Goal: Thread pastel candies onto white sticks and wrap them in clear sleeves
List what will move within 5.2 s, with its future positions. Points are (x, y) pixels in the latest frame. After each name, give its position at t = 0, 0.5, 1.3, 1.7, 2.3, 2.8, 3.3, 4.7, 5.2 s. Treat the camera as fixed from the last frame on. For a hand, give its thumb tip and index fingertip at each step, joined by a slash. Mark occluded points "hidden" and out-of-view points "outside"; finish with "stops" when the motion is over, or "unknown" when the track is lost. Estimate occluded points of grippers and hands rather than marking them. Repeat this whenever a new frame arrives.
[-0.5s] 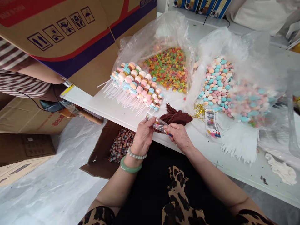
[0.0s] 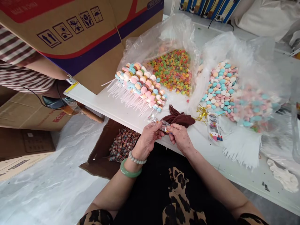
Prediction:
clear printed candy sleeve: (159, 124) (145, 119) (152, 119) (162, 119) (178, 125) (163, 118) (156, 112) (160, 112) (163, 115)
pastel candy skewer with blue bottom candy: hidden hidden (179, 107) (189, 112) (192, 115) (189, 121) (174, 127) (169, 127) (171, 126)
left hand: (161, 120)/(162, 124) (144, 114)/(142, 120) (153, 115)/(153, 120) (167, 119)/(164, 118) (184, 126)/(179, 127) (162, 114)/(161, 119) (154, 113)/(157, 114) (167, 119)/(166, 120) (169, 119)/(167, 124)
right hand: (166, 126)/(169, 133) (154, 116)/(153, 118) (189, 121)/(188, 118) (188, 127)/(188, 128) (188, 127)/(188, 134) (194, 134)/(191, 139) (187, 140)/(182, 139) (179, 139)/(177, 141) (180, 136)/(178, 138)

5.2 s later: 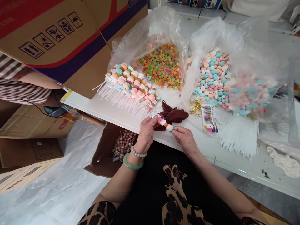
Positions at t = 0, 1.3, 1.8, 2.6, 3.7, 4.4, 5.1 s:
clear printed candy sleeve: (152, 112) (157, 115) (161, 118) (160, 117) (155, 119) (153, 110) (187, 118)
pastel candy skewer with blue bottom candy: (163, 122) (165, 122) (164, 120) (161, 118) (156, 120) (154, 112) (184, 120)
left hand: (159, 116)/(158, 120) (159, 115)/(158, 115) (166, 120)/(165, 117) (165, 118)/(162, 117) (167, 121)/(169, 119) (166, 117)/(170, 116) (178, 129)/(174, 136)
right hand: (172, 131)/(171, 133) (172, 130)/(172, 133) (172, 130)/(172, 134) (175, 130)/(174, 133) (170, 128)/(169, 127) (166, 128)/(163, 131) (180, 119)/(181, 119)

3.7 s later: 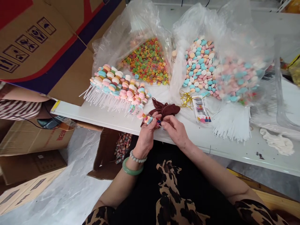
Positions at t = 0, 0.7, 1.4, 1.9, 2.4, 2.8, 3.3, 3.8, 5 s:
clear printed candy sleeve: (144, 117) (141, 109) (176, 112) (161, 108) (165, 106) (170, 108) (180, 127) (156, 117) hidden
pastel candy skewer with blue bottom candy: (145, 118) (142, 110) (174, 114) (160, 110) (163, 109) (168, 110) (177, 127) (156, 117) hidden
gold twist tie: hidden hidden hidden (188, 104) (196, 103) (161, 115) (162, 125) hidden hidden
left hand: (156, 117)/(159, 115) (155, 114)/(160, 112) (169, 124)/(166, 131) (155, 118)/(155, 125) (160, 117)/(160, 121) (167, 117)/(164, 124) (168, 129)/(164, 135) (154, 124)/(154, 128) unknown
right hand: (160, 124)/(160, 123) (156, 124)/(154, 128) (168, 114)/(170, 113) (189, 107)/(189, 106) (199, 105)/(198, 106) (168, 119)/(165, 122) (163, 132)/(158, 125) (157, 122)/(157, 128) (204, 114)/(206, 112)

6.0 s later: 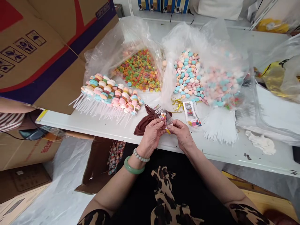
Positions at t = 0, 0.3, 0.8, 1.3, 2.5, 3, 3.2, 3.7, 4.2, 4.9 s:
clear printed candy sleeve: (164, 118) (159, 127) (150, 125) (149, 124) (122, 125) (121, 128) (112, 127) (105, 124) (128, 123) (139, 124)
pastel candy skewer with pink bottom candy: hidden hidden hidden hidden hidden hidden (126, 111) (138, 112) (149, 102) (146, 103)
left hand: (166, 122)/(163, 121) (160, 119)/(160, 120) (152, 119)/(152, 124) (153, 120)/(153, 124) (112, 114)/(121, 117) (120, 122)/(123, 123) (112, 121)/(115, 123) (108, 118)/(109, 120) (136, 121)/(134, 122) (140, 120)/(143, 124)
right hand: (168, 126)/(171, 128) (166, 130)/(169, 126) (155, 123)/(158, 129) (156, 121)/(159, 126) (131, 125)/(139, 129) (126, 123)/(136, 129) (132, 111)/(137, 114) (151, 123)/(151, 124) (143, 125)/(146, 127) (145, 124)/(151, 127)

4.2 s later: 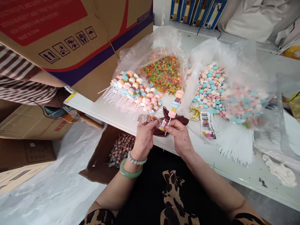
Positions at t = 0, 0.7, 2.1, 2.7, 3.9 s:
clear printed candy sleeve: (152, 121) (161, 124) (148, 115) (151, 114) (152, 117)
pastel candy skewer with pink bottom candy: (176, 105) (172, 105) (162, 127) (161, 126) (159, 123)
left hand: (160, 120)/(158, 120) (164, 120)/(163, 124) (152, 118)/(153, 119) (153, 119)/(155, 119) (152, 115)/(152, 114)
right hand: (165, 126)/(168, 128) (167, 124)/(172, 129) (180, 142)/(177, 142) (175, 141)/(176, 142) (175, 134)/(174, 137)

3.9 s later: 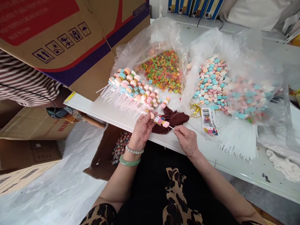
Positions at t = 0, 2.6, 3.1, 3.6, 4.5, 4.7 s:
clear printed candy sleeve: (151, 115) (163, 118) (159, 119) (158, 127) (170, 120) (166, 118)
pastel candy skewer with pink bottom candy: (159, 121) (164, 120) (160, 120) (160, 129) (168, 122) (165, 121)
left hand: (152, 112)/(152, 111) (175, 127)/(177, 122) (170, 125)/(173, 131) (174, 135)/(174, 133) (167, 128)/(163, 134) (163, 128)/(160, 132)
right hand: (175, 131)/(174, 134) (176, 131)/(174, 127) unknown

